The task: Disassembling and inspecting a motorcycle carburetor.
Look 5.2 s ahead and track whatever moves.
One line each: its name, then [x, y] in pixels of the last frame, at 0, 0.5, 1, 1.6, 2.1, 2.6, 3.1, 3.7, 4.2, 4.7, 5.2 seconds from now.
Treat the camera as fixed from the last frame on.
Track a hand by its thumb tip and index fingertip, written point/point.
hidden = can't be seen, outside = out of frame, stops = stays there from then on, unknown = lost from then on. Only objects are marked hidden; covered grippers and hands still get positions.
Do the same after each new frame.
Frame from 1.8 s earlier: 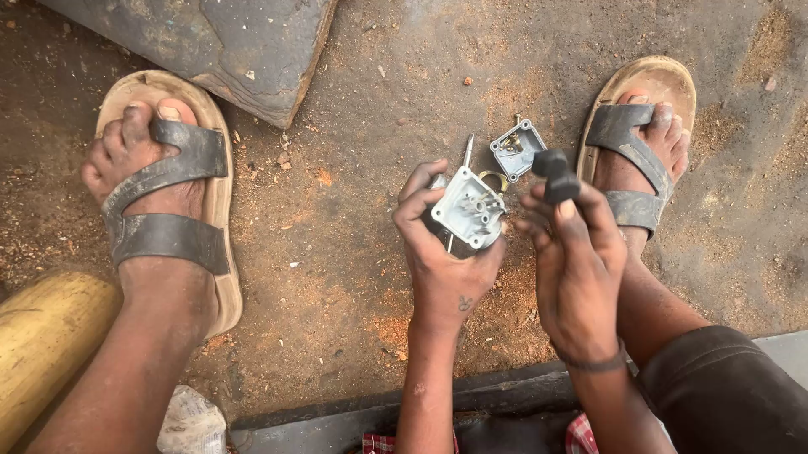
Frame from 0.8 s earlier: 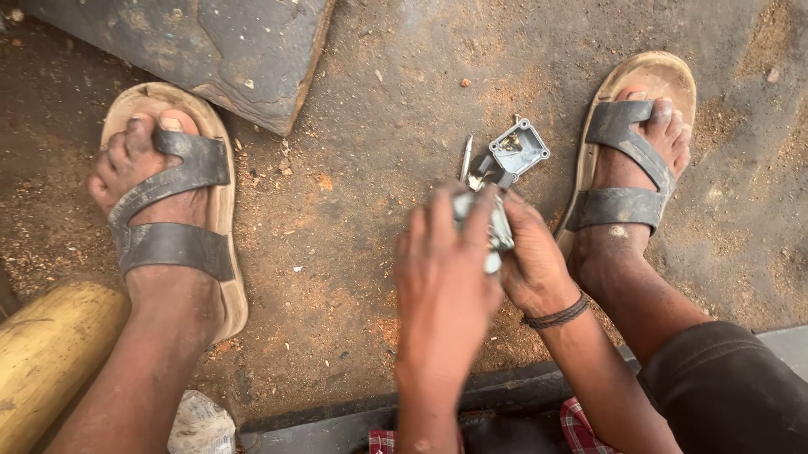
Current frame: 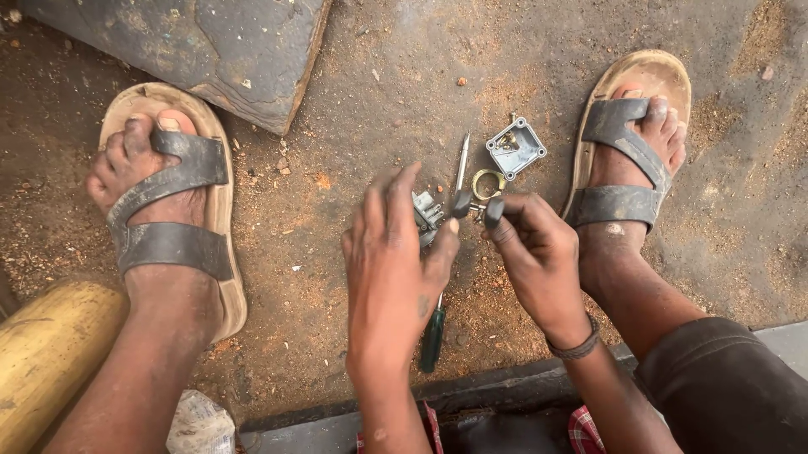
grey metal carburetor body: [425, 214] [395, 211] stops
black twin carburetor float: [478, 208] [415, 216] [436, 217] [463, 216] [465, 215] [493, 210] [502, 211] [497, 208] [511, 213] [510, 233] [492, 241]
small float needle valve: hidden hidden hidden [497, 214] [496, 219] [508, 201] [513, 196] [511, 199] hidden hidden hidden
left hand: [454, 228]/[405, 162] [447, 216]/[414, 185] [435, 201]/[434, 180] [449, 192]/[468, 180] [448, 195]/[470, 180] [482, 203]/[497, 184] [492, 207]/[508, 184] [492, 212]/[486, 164] [518, 255]/[490, 165] [519, 281]/[498, 171] [502, 290]/[487, 180]
right hand: [489, 221]/[488, 211] [497, 237]/[473, 212] [506, 232]/[485, 228] [499, 229]/[505, 182] [505, 233]/[506, 213] [516, 216]/[528, 208] [516, 214]/[529, 201] [506, 215]/[517, 207] [518, 226]/[538, 218] [531, 260]/[567, 209] [510, 265]/[525, 234]

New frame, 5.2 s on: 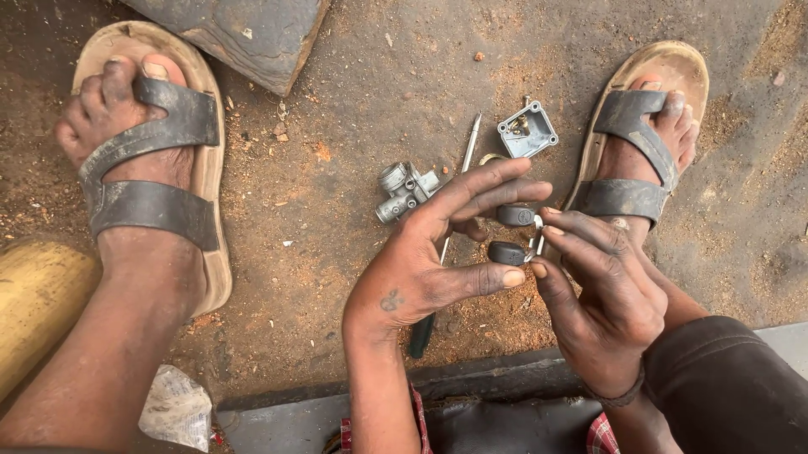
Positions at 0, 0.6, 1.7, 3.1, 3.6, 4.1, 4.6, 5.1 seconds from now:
black twin carburetor float: [516, 235] [508, 235] [426, 179] [452, 171] [455, 171] [462, 166] [458, 166] [460, 199]
left hand: [527, 287]/[518, 170] [512, 279]/[514, 167] [428, 198]/[399, 133] [433, 167]/[455, 147] [438, 174]/[449, 145] [449, 182]/[445, 127] [447, 193]/[433, 115] [439, 212]/[456, 176]
right hand: [530, 261]/[551, 230] [524, 263]/[545, 234] [461, 148]/[471, 147] [478, 158]/[483, 152] [478, 164]/[480, 160] [482, 179]/[498, 173] [517, 194]/[535, 173] [485, 216]/[490, 192]

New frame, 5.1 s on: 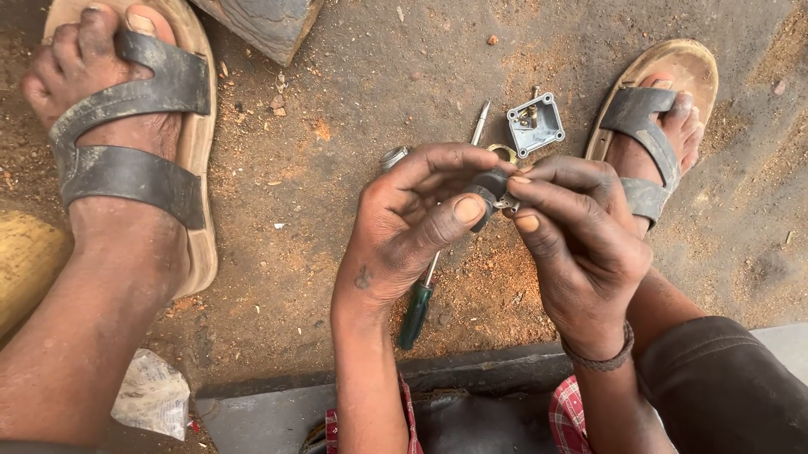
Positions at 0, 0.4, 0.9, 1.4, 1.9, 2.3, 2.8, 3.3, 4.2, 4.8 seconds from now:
grey metal carburetor body: [396, 159] [396, 159] [396, 159] [396, 159] [396, 159] [396, 159] [427, 167] [485, 171] [520, 196] [524, 192]
black twin carburetor float: [490, 194] [499, 193] [503, 194] [507, 200] [506, 198] [513, 195] [519, 196] [528, 202] [556, 215] [554, 210]
left hand: [475, 208]/[486, 170] [484, 212]/[500, 163] [494, 230]/[486, 127] [500, 246]/[487, 134] [497, 246]/[481, 132] [423, 217]/[388, 124] [451, 201]/[410, 121] [544, 196]/[447, 118] [577, 221]/[498, 178] [584, 226]/[506, 176]
right hand: [514, 214]/[521, 189] [515, 212]/[532, 188] [531, 214]/[547, 183] [525, 229]/[559, 191] [534, 225]/[554, 206] [533, 216]/[558, 204] [546, 222]/[574, 204] [562, 239]/[630, 208] [597, 246]/[653, 214] [597, 242]/[656, 207]

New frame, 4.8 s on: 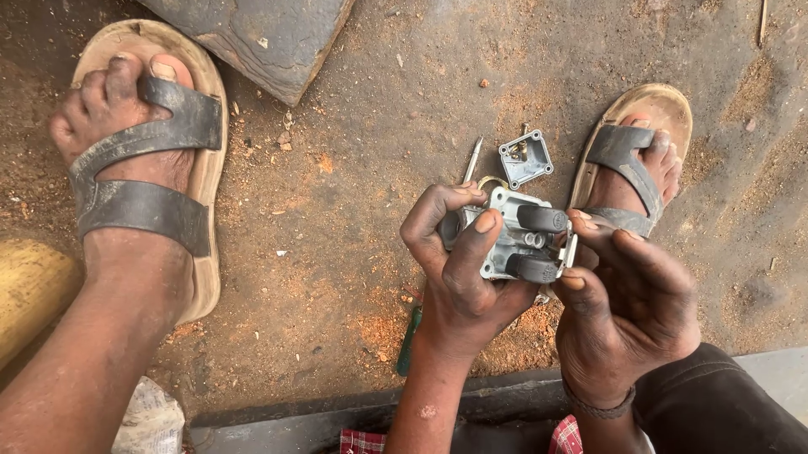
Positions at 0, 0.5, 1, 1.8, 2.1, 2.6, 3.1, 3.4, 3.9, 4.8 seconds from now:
grey metal carburetor body: [508, 235] [507, 235] [507, 238] [514, 242] [518, 243] [523, 240] [527, 236] [532, 235] [529, 233] [568, 245]
black twin carburetor float: [540, 243] [537, 242] [536, 246] [533, 250] [534, 248] [529, 243] [520, 240] [510, 237] [498, 228] [516, 230]
left hand: [569, 259]/[492, 217] [565, 253]/[491, 214] [561, 254]/[492, 223] [564, 262]/[505, 231] [572, 267]/[499, 227] [570, 259]/[501, 226] [568, 257]/[487, 216] [565, 248]/[466, 205] [556, 243]/[454, 199] [549, 253]/[514, 190]
right hand: [581, 275]/[633, 242] [581, 275]/[631, 245] [571, 273]/[626, 245] [556, 270]/[577, 252] [562, 270]/[576, 249] [550, 270]/[569, 250] [560, 284]/[605, 234] [536, 283]/[606, 196] [505, 289]/[541, 194] [528, 279]/[559, 201]

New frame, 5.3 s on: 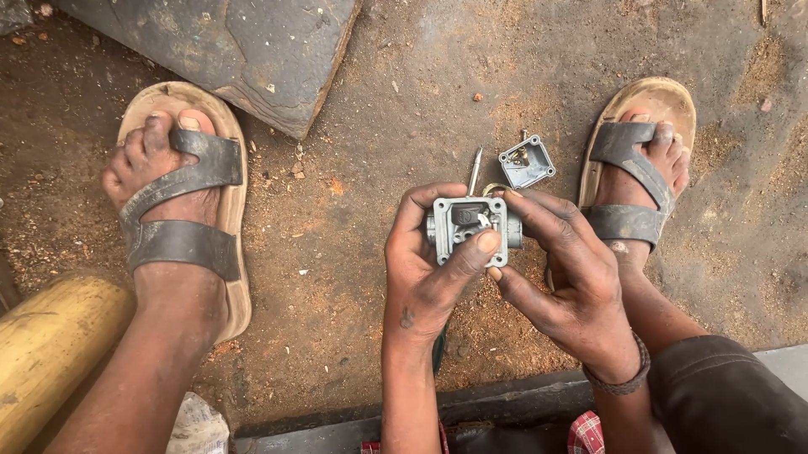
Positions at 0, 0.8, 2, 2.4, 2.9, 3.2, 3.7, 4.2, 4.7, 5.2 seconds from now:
grey metal carburetor body: [472, 231] [399, 213] [410, 213] [409, 212] [402, 215] [404, 214] [400, 211] [392, 213] stops
black twin carburetor float: [471, 223] [383, 208] [394, 208] [394, 208] [387, 210] [389, 209] [384, 206] [376, 208] stops
left hand: [487, 238]/[463, 191] [392, 220]/[372, 190] [403, 218]/[378, 184] [403, 217]/[380, 184] [398, 219]/[373, 187] [399, 218]/[373, 186] [395, 216]/[370, 184] [384, 218]/[362, 185] [386, 220]/[363, 189] [378, 215]/[360, 188]
right hand: [494, 275]/[511, 196] [520, 171]/[527, 156] [522, 179]/[526, 165] [520, 179]/[523, 166] [520, 189]/[521, 173] [513, 186]/[517, 168] [521, 185]/[521, 173] [508, 191]/[514, 172] [512, 204]/[521, 181] [517, 199]/[531, 188]

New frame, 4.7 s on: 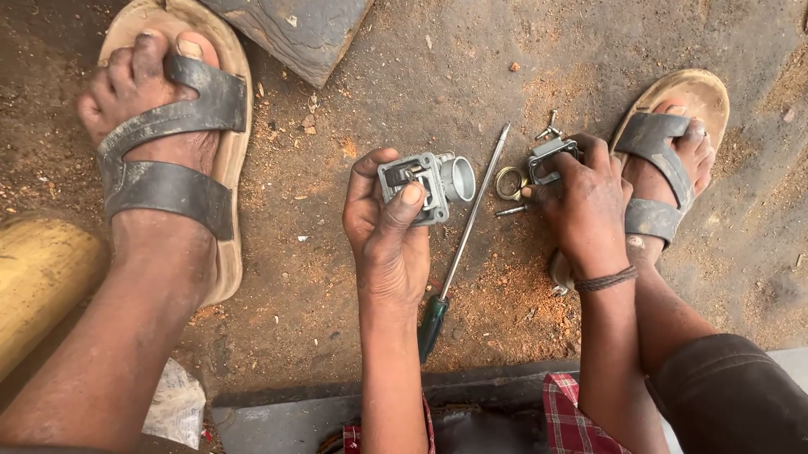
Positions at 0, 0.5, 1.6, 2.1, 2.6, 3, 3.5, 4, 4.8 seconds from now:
grey metal carburetor body: [422, 188] [418, 184] [424, 178] [423, 177] [418, 177] [421, 177] [432, 178] [441, 178] [447, 180]
black twin carburetor float: [404, 180] [400, 177] [402, 174] [406, 174] [406, 171] [408, 171] [422, 168] [439, 177] [450, 179]
square metal float bowl: [552, 159] [552, 157] [526, 149] stops
thin metal float hinge pin: hidden hidden [433, 200] [440, 203] [447, 199] [445, 208] [460, 208] [475, 203] [490, 199]
left hand: [416, 193]/[389, 154] [407, 187]/[385, 154] [403, 177]/[391, 153] [414, 179]/[390, 154] [423, 181]/[387, 155] [419, 177]/[394, 155] [432, 179]/[410, 149] [457, 216]/[420, 128] [481, 211]/[446, 140]
right hand: [530, 193]/[543, 169] [539, 188]/[555, 178] [450, 213]/[465, 199] [442, 221]/[458, 218] [455, 212]/[468, 199] [440, 234]/[450, 184] [456, 237]/[459, 180] [468, 236]/[476, 175] [485, 228]/[494, 174]

